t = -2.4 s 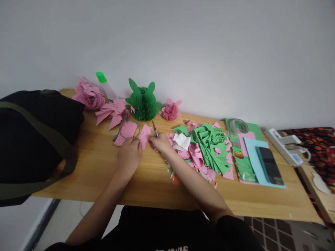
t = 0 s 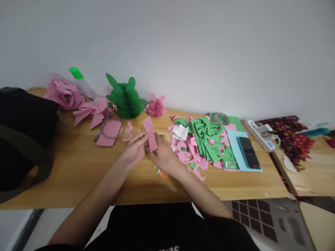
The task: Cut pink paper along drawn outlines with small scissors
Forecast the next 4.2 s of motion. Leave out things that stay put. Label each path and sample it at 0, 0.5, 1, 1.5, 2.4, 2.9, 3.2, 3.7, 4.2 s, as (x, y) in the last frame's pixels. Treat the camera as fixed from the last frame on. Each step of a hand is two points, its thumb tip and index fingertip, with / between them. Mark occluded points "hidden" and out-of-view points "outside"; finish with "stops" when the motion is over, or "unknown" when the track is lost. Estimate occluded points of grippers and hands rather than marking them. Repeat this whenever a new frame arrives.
folded pink paper with drawn outlines: (150, 133) (128, 132) (123, 138) (116, 145) (128, 141) (130, 144) (135, 145) (128, 147) (134, 143)
small blue-handled scissors: (155, 133) (135, 144) (130, 152) (124, 154) (134, 153) (136, 156) (140, 161) (131, 165) (136, 161)
crumpled white tissue: (180, 132) (178, 129) (143, 165) (156, 160) (162, 143) (195, 199) (190, 163) (151, 166) (159, 132)
bunch of tiny white paper bits: (159, 170) (159, 170) (158, 156) (167, 149) (170, 146) (172, 144) (172, 144) (172, 144) hidden
narrow green paper scrap: (194, 192) (194, 192) (194, 192) (194, 192) (194, 192) (193, 182) (189, 178) (184, 173) (184, 173)
left hand: (148, 134)/(146, 135) (131, 134)/(131, 133) (124, 140)/(126, 138) (116, 146)/(120, 143) (129, 143)/(130, 142) (129, 146)/(134, 144) (136, 147)/(135, 146) (129, 148)/(128, 148) (134, 145)/(135, 143)

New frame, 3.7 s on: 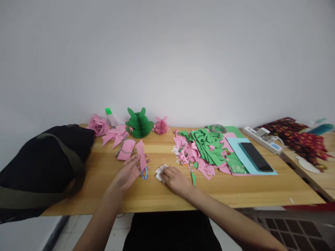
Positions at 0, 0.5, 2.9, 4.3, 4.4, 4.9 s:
folded pink paper with drawn outlines: (142, 155) (146, 152) hidden (155, 150) stops
small blue-handled scissors: (145, 171) (148, 168) (152, 163) (153, 161) (155, 158) (156, 158)
crumpled white tissue: (161, 172) (165, 143) (171, 146) stops
left hand: (143, 156)/(142, 156) (147, 154)/(147, 152) (155, 146)/(157, 149) (157, 149)/(160, 149) (158, 150)/(158, 150) (157, 152)/(158, 150)
right hand: (162, 177)/(163, 178) (167, 146)/(165, 146) (98, 129)/(104, 130) (154, 145)/(157, 155) (198, 149)/(199, 158) (247, 159)/(252, 156)

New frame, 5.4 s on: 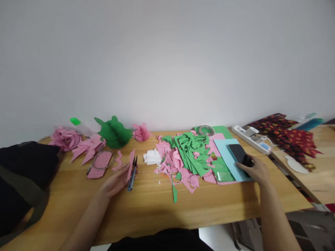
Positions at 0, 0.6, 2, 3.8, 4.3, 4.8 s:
black smartphone: (241, 157) (242, 159) (239, 162) (236, 165) stops
left hand: (133, 167)/(134, 165) (136, 164)/(134, 167) (134, 164)/(131, 166) (132, 159)/(130, 166) (129, 158)/(130, 165) (133, 162)/(129, 166)

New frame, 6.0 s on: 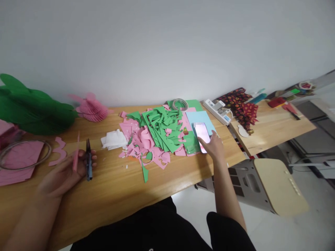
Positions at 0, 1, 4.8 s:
small blue-handled scissors: (89, 160) (90, 161) (97, 155)
black smartphone: (203, 137) (214, 143) (204, 136)
left hand: (80, 155)/(80, 158) (87, 153)/(81, 157) (80, 148)/(83, 152)
right hand: (199, 137)/(211, 131) (206, 146)/(222, 137) (202, 139)/(202, 134)

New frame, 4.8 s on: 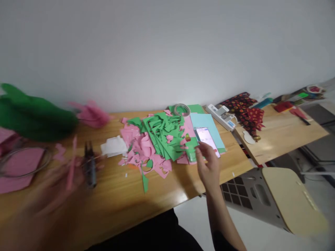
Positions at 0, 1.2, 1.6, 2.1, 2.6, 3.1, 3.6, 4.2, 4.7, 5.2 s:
folded pink paper with drawn outlines: (72, 165) (85, 122) (101, 129) (35, 102) outside (18, 112) (26, 112) (11, 108) (19, 111) (13, 109)
small blue-handled scissors: (91, 166) (125, 131) (141, 130) (101, 157) (75, 143) (82, 142) stops
left hand: (72, 160)/(75, 163) (84, 127)/(86, 131) (108, 141)/(105, 146) (51, 106)/(55, 124) (17, 116)/(32, 123) (33, 118)/(55, 124) (41, 120)/(59, 126) (33, 116)/(38, 127) (35, 119)/(44, 127) (29, 117)/(35, 128)
right hand: (203, 147)/(203, 141) (102, 131)/(111, 140) (120, 130)/(127, 137) (100, 147)/(97, 166) (74, 126)/(72, 156) (83, 126)/(77, 154) (86, 126)/(81, 152) (78, 124)/(79, 156) (81, 123)/(81, 155) (83, 124)/(81, 157)

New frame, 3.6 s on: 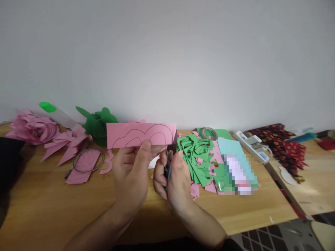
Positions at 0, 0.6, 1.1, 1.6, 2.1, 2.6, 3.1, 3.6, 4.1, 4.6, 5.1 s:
folded pink paper with drawn outlines: (141, 134) (140, 132) (141, 134) (142, 133) (142, 133) (144, 133) (144, 131) (162, 140) (165, 146) (162, 148) (161, 148)
small blue-handled scissors: (172, 159) (173, 159) (173, 159) (174, 159) (174, 160) (176, 158) (175, 157) (187, 168) (190, 180) (188, 180) (187, 178)
left hand: (148, 140)/(152, 144) (148, 138)/(148, 145) (148, 140)/(148, 145) (149, 139)/(146, 146) (148, 139)/(147, 144) (150, 140)/(147, 146) (152, 141)/(141, 151) (172, 150)/(164, 157) (178, 158)/(173, 168) (175, 159)/(172, 170) (172, 159)/(171, 166)
right hand: (179, 150)/(163, 165) (180, 150)/(163, 169) (182, 149)/(165, 168) (181, 150)/(166, 170) (181, 151)/(168, 171) (183, 150)/(169, 171) (181, 150)/(169, 171) (195, 164)/(178, 180) (196, 169)/(180, 185) (195, 170)/(179, 187) (193, 171)/(179, 189)

